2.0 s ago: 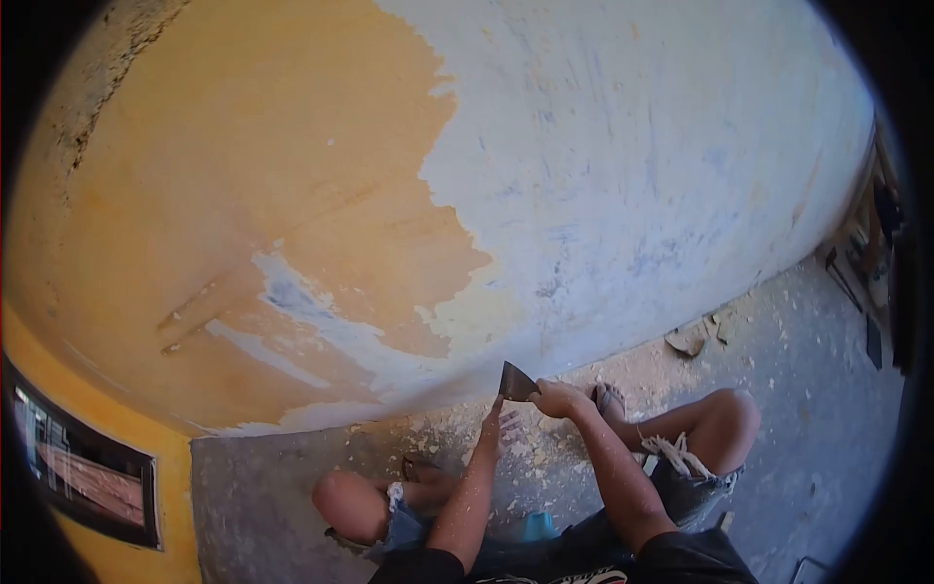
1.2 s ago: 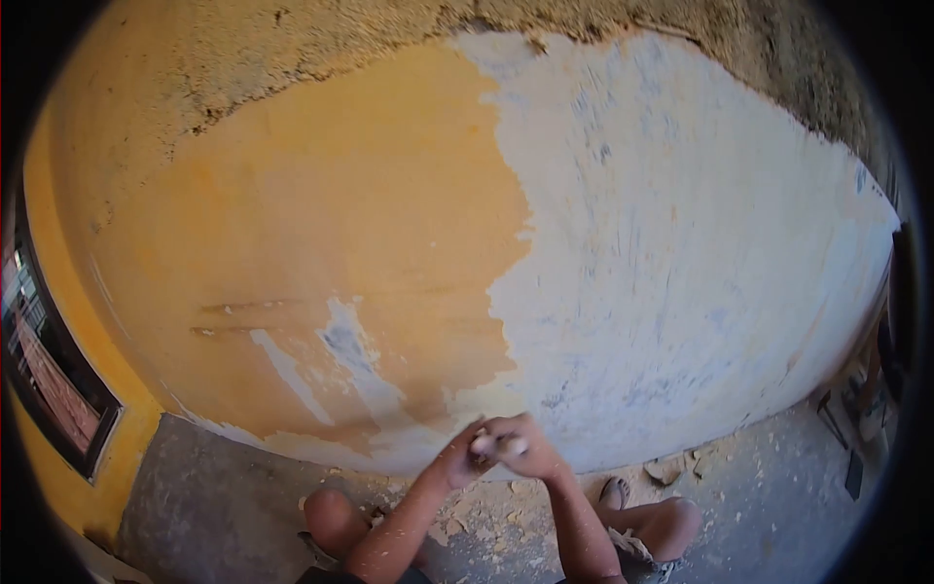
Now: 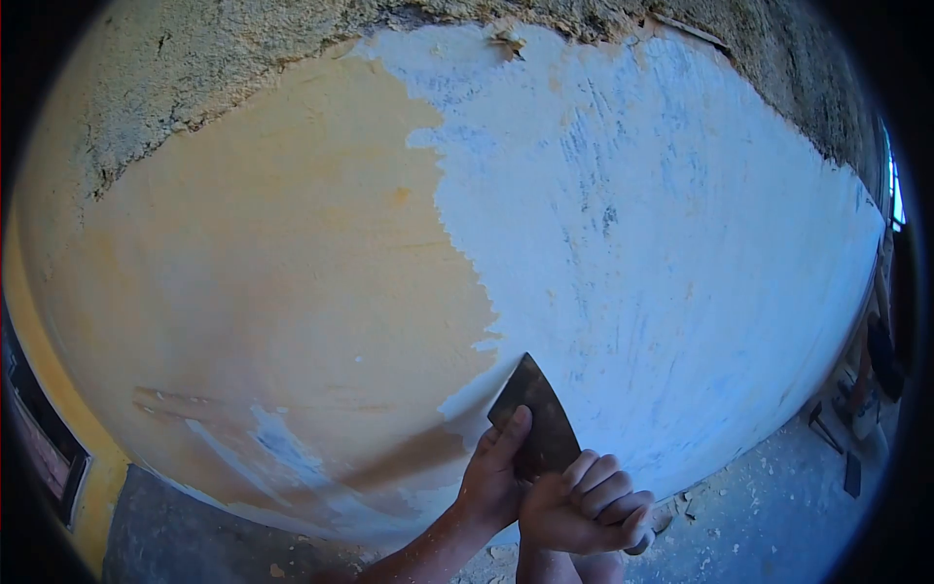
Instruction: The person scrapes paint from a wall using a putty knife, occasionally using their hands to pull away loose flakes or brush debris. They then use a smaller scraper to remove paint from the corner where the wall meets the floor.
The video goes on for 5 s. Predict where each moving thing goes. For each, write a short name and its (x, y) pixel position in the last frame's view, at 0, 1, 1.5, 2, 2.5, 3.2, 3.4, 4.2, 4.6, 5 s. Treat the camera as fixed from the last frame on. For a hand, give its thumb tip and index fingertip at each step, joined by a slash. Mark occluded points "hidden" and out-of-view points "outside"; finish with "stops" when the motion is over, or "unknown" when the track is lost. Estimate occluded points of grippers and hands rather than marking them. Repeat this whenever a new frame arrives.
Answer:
wide metal putty knife: (543, 431) (477, 458) (471, 418) (474, 433) (474, 432) (471, 410) (467, 396) (432, 384) (409, 341) (397, 271)
left hand: (518, 412)/(549, 405) (462, 439)/(482, 430) (452, 385)/(478, 389) (456, 401)/(480, 414) (450, 392)/(476, 393) (453, 373)/(480, 382) (445, 357)/(472, 364) (408, 336)/(438, 344) (380, 284)/(417, 300) (370, 208)/(402, 214)
right hand: (654, 514)/(602, 516) (477, 521)/(477, 519) (483, 473)/(465, 486) (480, 495)/(470, 514) (485, 478)/(476, 499) (485, 470)/(476, 496) (482, 461)/(475, 486) (451, 457)/(441, 485) (419, 423)/(411, 454) (404, 367)/(391, 398)

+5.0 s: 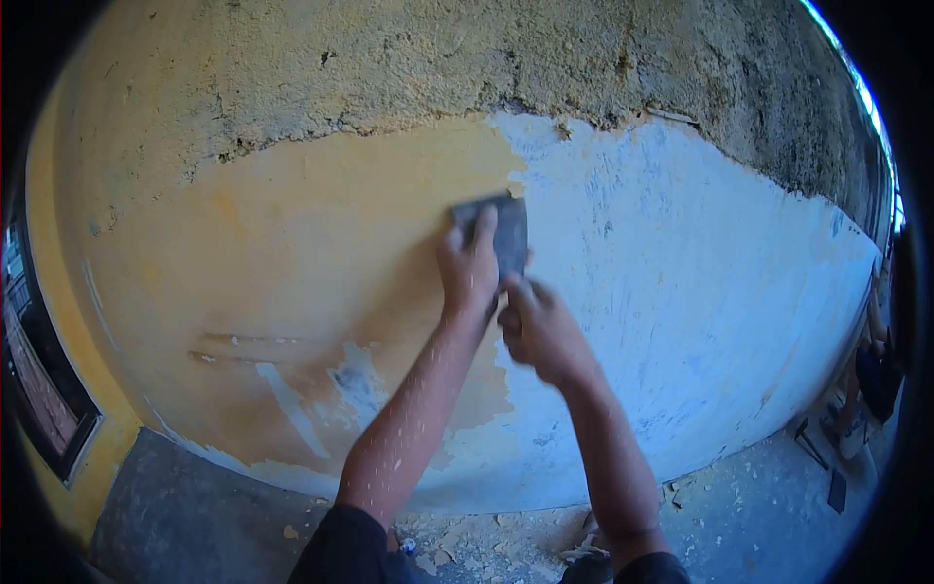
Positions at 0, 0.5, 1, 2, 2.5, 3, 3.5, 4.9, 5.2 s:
wide metal putty knife: (505, 241) (493, 185) (480, 209) (495, 267) (496, 258) (493, 278) (506, 248) (504, 381) (511, 339)
left hand: (490, 209)/(501, 215) (476, 161)/(490, 167) (459, 174)/(470, 175) (479, 227)/(493, 236) (477, 228)/(494, 242) (481, 250)/(492, 269) (490, 221)/(509, 239) (494, 364)/(505, 375) (502, 318)/(511, 335)
right hand: (510, 284)/(498, 302) (501, 214)/(487, 240) (485, 238)/(475, 263) (502, 305)/(491, 324) (497, 298)/(487, 322) (491, 317)/(484, 339) (514, 295)/(509, 321) (510, 416)/(504, 434) (514, 375)/(505, 399)

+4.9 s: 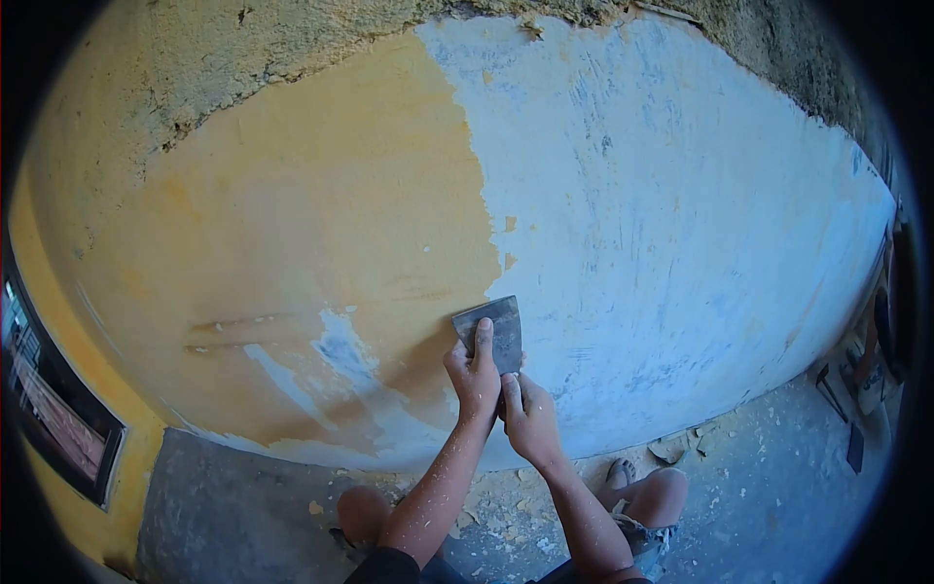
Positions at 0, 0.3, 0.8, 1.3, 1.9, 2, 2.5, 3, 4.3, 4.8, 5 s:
wide metal putty knife: (499, 337) (501, 288) (532, 315) (522, 227) (490, 346) (487, 332) (486, 320) (481, 273) (455, 239) (470, 232) (449, 122)
left hand: (485, 319)/(500, 329) (486, 263)/(501, 282) (512, 296)/(523, 307) (505, 198)/(524, 220) (485, 344)/(493, 345) (479, 329)/(488, 331) (474, 317)/(488, 323) (472, 264)/(482, 266) (436, 226)/(451, 232) (456, 224)/(467, 232) (436, 113)/(452, 126)
right hand: (509, 378)/(505, 398) (508, 331)/(502, 359) (534, 367)/(530, 390) (527, 272)/(521, 299) (498, 381)/(495, 394) (494, 367)/(490, 380) (492, 364)/(487, 377) (486, 316)/(481, 324) (461, 301)/(458, 311) (471, 278)/(467, 299) (452, 176)/(448, 214)

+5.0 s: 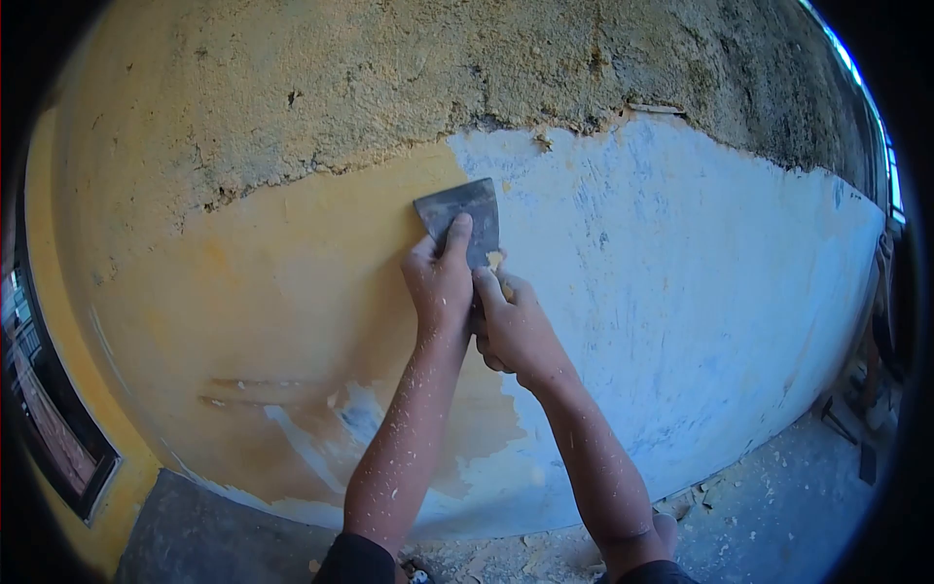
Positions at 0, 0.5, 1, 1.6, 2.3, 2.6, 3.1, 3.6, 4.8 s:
wide metal putty knife: (476, 229) (483, 357) (462, 245) (467, 234) (502, 477) (508, 472) (506, 432) (514, 467) (524, 492)
left hand: (465, 220)/(477, 230) (475, 350)/(484, 359) (447, 235)/(463, 245) (454, 223)/(464, 230) (505, 469)/(509, 468) (503, 470)/(510, 472) (502, 427)/(506, 430) (512, 462)/(516, 466) (519, 486)/(527, 490)
right hand: (478, 276)/(474, 307) (484, 396)/(479, 414) (469, 293)/(465, 323) (471, 275)/(471, 308) (505, 494)/(501, 507) (513, 488)/(513, 503) (508, 454)/(508, 468) (517, 483)/(514, 499) (525, 504)/(527, 513)

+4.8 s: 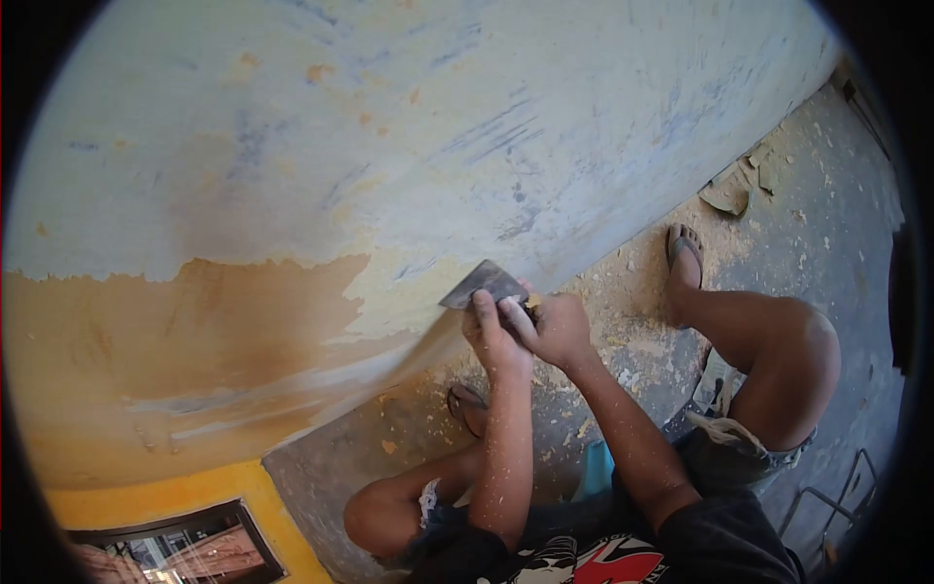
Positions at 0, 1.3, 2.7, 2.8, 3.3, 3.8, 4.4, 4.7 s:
wide metal putty knife: (495, 291) (495, 292) (546, 275) (540, 285) (499, 300) (476, 294) (407, 304) (375, 291)
left hand: (474, 293)/(496, 286) (468, 296)/(505, 283) (523, 285)/(546, 262) (517, 291)/(533, 273) (479, 298)/(495, 294) (442, 295)/(468, 283) (379, 307)/(408, 295) (341, 305)/(375, 290)
right hand: (507, 312)/(522, 314) (507, 312)/(527, 307) (562, 295)/(581, 281) (562, 304)/(571, 297) (515, 323)/(530, 342) (497, 303)/(519, 316) (435, 336)/(463, 357) (410, 338)/(442, 354)

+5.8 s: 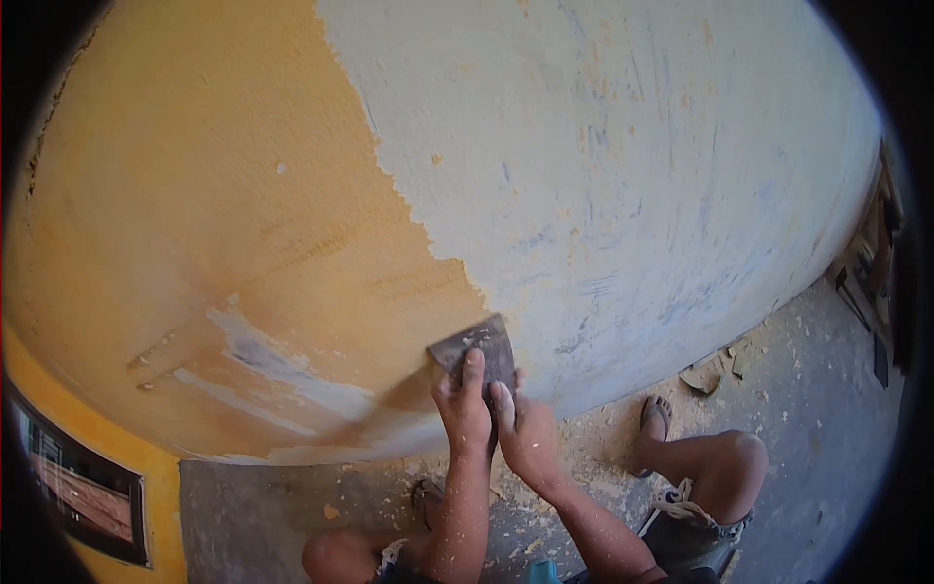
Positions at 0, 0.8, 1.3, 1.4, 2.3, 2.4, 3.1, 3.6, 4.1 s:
wide metal putty knife: (486, 358) (492, 345) (491, 373) (493, 376) (480, 352) (478, 356) (473, 352) (468, 345) (430, 302)
left hand: (475, 352)/(491, 354) (481, 341)/(497, 344) (478, 368)/(492, 366) (483, 373)/(496, 373) (467, 343)/(484, 347) (461, 354)/(476, 355) (462, 346)/(476, 349) (454, 341)/(473, 344) (408, 297)/(434, 302)
right hand: (499, 388)/(499, 411) (505, 379)/(500, 399) (502, 403)/(506, 424) (505, 407)/(510, 434) (493, 384)/(495, 408) (490, 393)/(495, 414) (485, 387)/(492, 416) (485, 381)/(493, 412) (452, 344)/(470, 385)

